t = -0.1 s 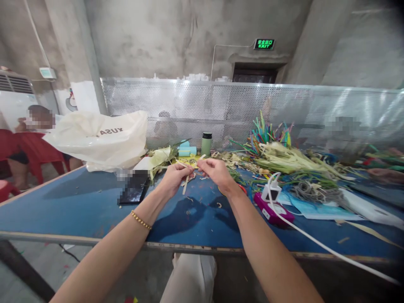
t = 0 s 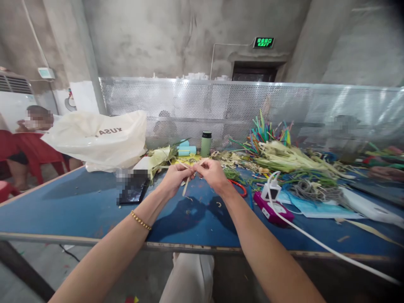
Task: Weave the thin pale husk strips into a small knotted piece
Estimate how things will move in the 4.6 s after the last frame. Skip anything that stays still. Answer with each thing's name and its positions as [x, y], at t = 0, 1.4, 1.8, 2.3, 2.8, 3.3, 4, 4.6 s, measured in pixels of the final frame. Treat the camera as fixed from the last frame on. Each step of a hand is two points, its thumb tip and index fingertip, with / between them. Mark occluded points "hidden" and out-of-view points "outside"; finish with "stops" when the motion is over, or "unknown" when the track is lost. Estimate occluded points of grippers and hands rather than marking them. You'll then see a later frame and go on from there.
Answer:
left hand: [196, 173]/[194, 174] [199, 181]/[198, 182] [201, 183]/[199, 184] [201, 185]/[199, 186] [202, 185]/[197, 186] [196, 172]/[193, 173] [195, 176]/[194, 177] [195, 170]/[192, 171]
right hand: [193, 165]/[196, 170] [196, 173]/[197, 177] [196, 172]/[197, 178] [194, 173]/[194, 176] [192, 170]/[193, 173] [199, 159]/[199, 169] [198, 170]/[197, 174] [195, 169]/[196, 175]

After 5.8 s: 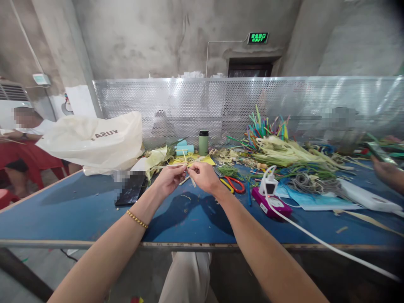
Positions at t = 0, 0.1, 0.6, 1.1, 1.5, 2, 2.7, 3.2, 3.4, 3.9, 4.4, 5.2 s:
left hand: [189, 168]/[187, 167] [190, 167]/[189, 167] [187, 166]/[185, 168] [189, 167]/[188, 171] [191, 167]/[190, 168] [191, 167]/[189, 169] [194, 176]/[192, 177] [191, 172]/[193, 172] [191, 170]/[191, 165] [192, 169]/[189, 172] [194, 171]/[192, 173] [190, 169]/[189, 169]
right hand: [189, 170]/[190, 176] [189, 170]/[189, 176] [188, 171]/[192, 176] [190, 162]/[192, 166] [191, 160]/[194, 167] [193, 161]/[194, 167] [191, 165]/[194, 170] [194, 162]/[197, 167] [191, 164]/[193, 169] [191, 164]/[196, 171] [188, 166]/[195, 173] [198, 158]/[198, 162]

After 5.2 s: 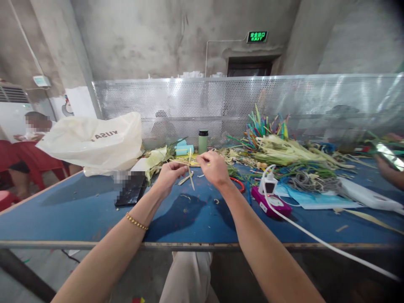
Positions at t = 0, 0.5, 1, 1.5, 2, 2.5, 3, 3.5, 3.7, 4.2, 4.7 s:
thin pale husk strips woven piece: [189, 166] [186, 165] [186, 165] [190, 167] [190, 170] stops
left hand: [190, 168]/[189, 169] [188, 165]/[188, 166] [187, 166]/[187, 166] [192, 169]/[190, 170] [193, 172]/[190, 176] [196, 180]/[194, 184] [196, 178]/[194, 180] [194, 176]/[194, 180] [193, 178]/[193, 182] stops
right hand: [198, 158]/[198, 162] [190, 165]/[191, 170] [191, 163]/[191, 168] [194, 160]/[194, 166] [194, 161]/[196, 167] [189, 168]/[192, 174] [190, 168]/[192, 172] [193, 165]/[194, 171] [192, 166]/[194, 172] stops

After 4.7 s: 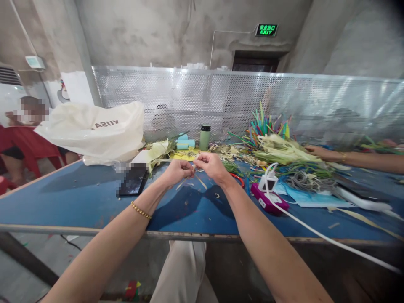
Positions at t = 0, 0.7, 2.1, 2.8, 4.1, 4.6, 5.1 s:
thin pale husk strips woven piece: [193, 167] [195, 168] [188, 162] [190, 162] [193, 166] [184, 157] [185, 158]
left hand: [195, 174]/[195, 175] [198, 172]/[197, 173] [188, 161]/[189, 160] [193, 163]/[191, 161] [194, 170]/[194, 173] [183, 157]/[183, 157] [184, 159]/[184, 158]
right hand: [194, 162]/[196, 165] [194, 160]/[197, 164] [191, 161]/[188, 161] [203, 161]/[190, 161] [193, 165]/[197, 169] [192, 159]/[190, 158] [189, 163]/[184, 160]

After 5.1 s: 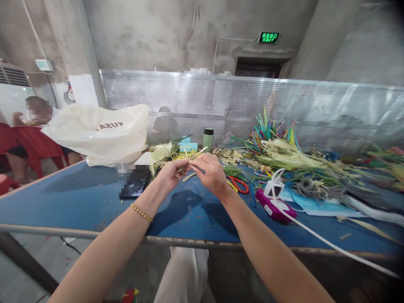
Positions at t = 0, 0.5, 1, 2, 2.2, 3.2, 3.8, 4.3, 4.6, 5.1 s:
thin pale husk strips woven piece: [189, 162] [191, 162] [195, 162] [194, 162] [194, 163] [196, 162] [198, 164] [197, 164] [196, 164] [193, 165]
left hand: [188, 162]/[188, 161] [190, 163]/[190, 162] [195, 164]/[195, 167] [196, 164]/[196, 166] [197, 164]/[196, 168] [198, 165]/[196, 169] [200, 167]/[196, 172] [200, 169]/[196, 174] [198, 168]/[195, 173] [195, 167]/[193, 172]
right hand: [193, 166]/[188, 164] [193, 167]/[192, 168] [197, 160]/[198, 161] [197, 160]/[200, 165] [196, 160]/[201, 166] [197, 160]/[201, 162] [199, 160]/[201, 163] [198, 163]/[201, 164] [200, 159]/[202, 164] [197, 165]/[197, 169]

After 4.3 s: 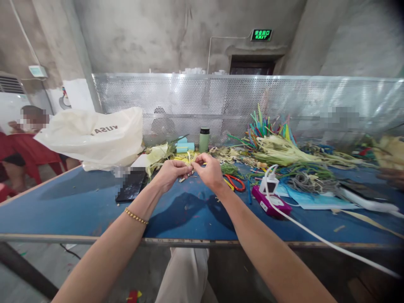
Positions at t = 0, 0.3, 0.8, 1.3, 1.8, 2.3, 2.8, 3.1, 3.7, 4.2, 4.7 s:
left hand: [194, 169]/[190, 173] [192, 168]/[190, 173] [189, 167]/[188, 172] [185, 164]/[185, 167] [187, 164]/[186, 167] [188, 170]/[186, 175] [194, 177]/[191, 181] [194, 177]/[190, 181] [194, 170]/[191, 174] [193, 171]/[190, 174] [190, 168]/[188, 171]
right hand: [193, 163]/[195, 164] [195, 159]/[196, 164] [192, 165]/[192, 169] [195, 160]/[194, 158] [191, 163]/[190, 162] [191, 165]/[190, 166] [193, 170]/[193, 172] [193, 171]/[193, 173] [193, 167]/[194, 168] [191, 165]/[193, 168] [196, 164]/[196, 165]

